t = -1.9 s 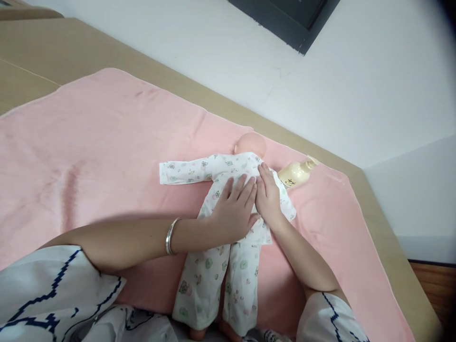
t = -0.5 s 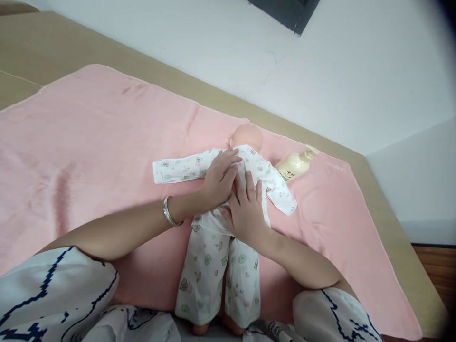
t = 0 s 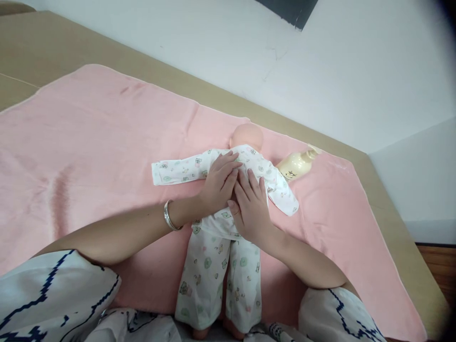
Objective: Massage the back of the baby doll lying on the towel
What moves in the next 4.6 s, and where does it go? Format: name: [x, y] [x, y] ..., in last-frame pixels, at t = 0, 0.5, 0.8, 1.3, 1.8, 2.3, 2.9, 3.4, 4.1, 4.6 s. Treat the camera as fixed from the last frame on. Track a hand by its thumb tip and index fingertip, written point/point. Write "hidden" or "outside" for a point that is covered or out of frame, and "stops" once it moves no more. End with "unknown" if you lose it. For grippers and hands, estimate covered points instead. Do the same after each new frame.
left hand: [234, 171]/[243, 166] [253, 200]/[253, 176] [248, 182]/[244, 159] [248, 189]/[248, 166] [244, 180]/[239, 159] [239, 170]/[231, 152] [241, 171]/[236, 152] [242, 172]/[238, 154] [242, 172]/[237, 153] [245, 182]/[244, 166]
right hand: [230, 201]/[231, 177] [257, 170]/[258, 152] [254, 172]/[253, 156] [250, 171]/[248, 156] [253, 170]/[253, 155] [248, 179]/[249, 164] [248, 177]/[248, 161] [250, 172]/[253, 157] stops

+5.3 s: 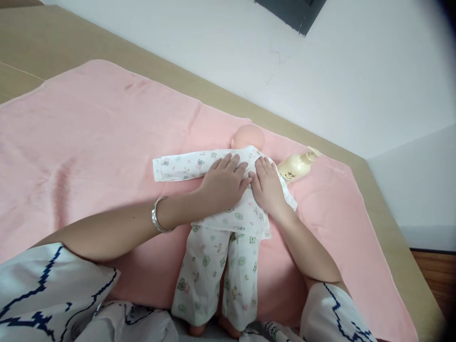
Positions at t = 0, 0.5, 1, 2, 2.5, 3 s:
left hand: [247, 178]/[245, 163] [248, 182]/[244, 166] [239, 161]/[234, 150] [237, 164]/[235, 152] [240, 163]/[240, 153] [283, 125]/[294, 136]
right hand: [250, 173]/[252, 160] [252, 170]/[256, 155] [247, 177]/[249, 162] [245, 182]/[244, 161] [258, 181]/[257, 158] [306, 163]/[315, 140]

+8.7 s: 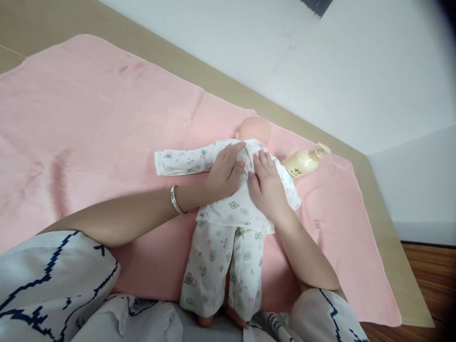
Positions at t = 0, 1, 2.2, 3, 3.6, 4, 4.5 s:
left hand: [244, 163]/[248, 144] [243, 161]/[245, 144] [245, 164]/[245, 143] [250, 168]/[248, 149] [250, 168]/[248, 148] [253, 173]/[251, 153] [252, 173]/[251, 154]

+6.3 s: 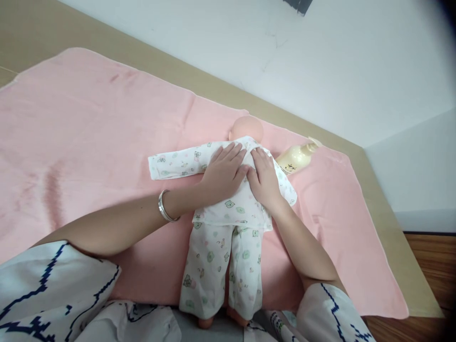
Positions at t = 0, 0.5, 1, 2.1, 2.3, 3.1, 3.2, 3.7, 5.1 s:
left hand: [246, 165]/[246, 151] [241, 161]/[244, 148] [244, 163]/[245, 150] [244, 171]/[246, 154] [244, 171]/[246, 154] [243, 164]/[245, 149] [243, 165]/[245, 149] [242, 159]/[244, 146] [238, 154]/[239, 145]
right hand: [249, 167]/[248, 151] [246, 171]/[243, 154] [250, 166]/[246, 151] [249, 167]/[247, 149] [249, 167]/[247, 150] [247, 169]/[248, 152] [248, 169]/[248, 152] [247, 171]/[246, 153] [246, 179]/[244, 160]

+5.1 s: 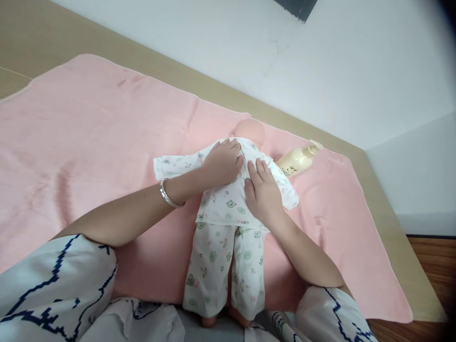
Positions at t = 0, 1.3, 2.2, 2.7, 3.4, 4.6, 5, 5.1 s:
left hand: [241, 155]/[241, 147] [243, 163]/[242, 148] [243, 162]/[243, 147] [244, 163]/[244, 147] [244, 161]/[243, 155] [249, 168]/[251, 153] [246, 164]/[247, 148] [246, 164]/[247, 148]
right hand: [249, 180]/[247, 162] [253, 168]/[255, 152] [254, 167]/[254, 151] [250, 174]/[249, 155] [248, 169]/[249, 152] unknown

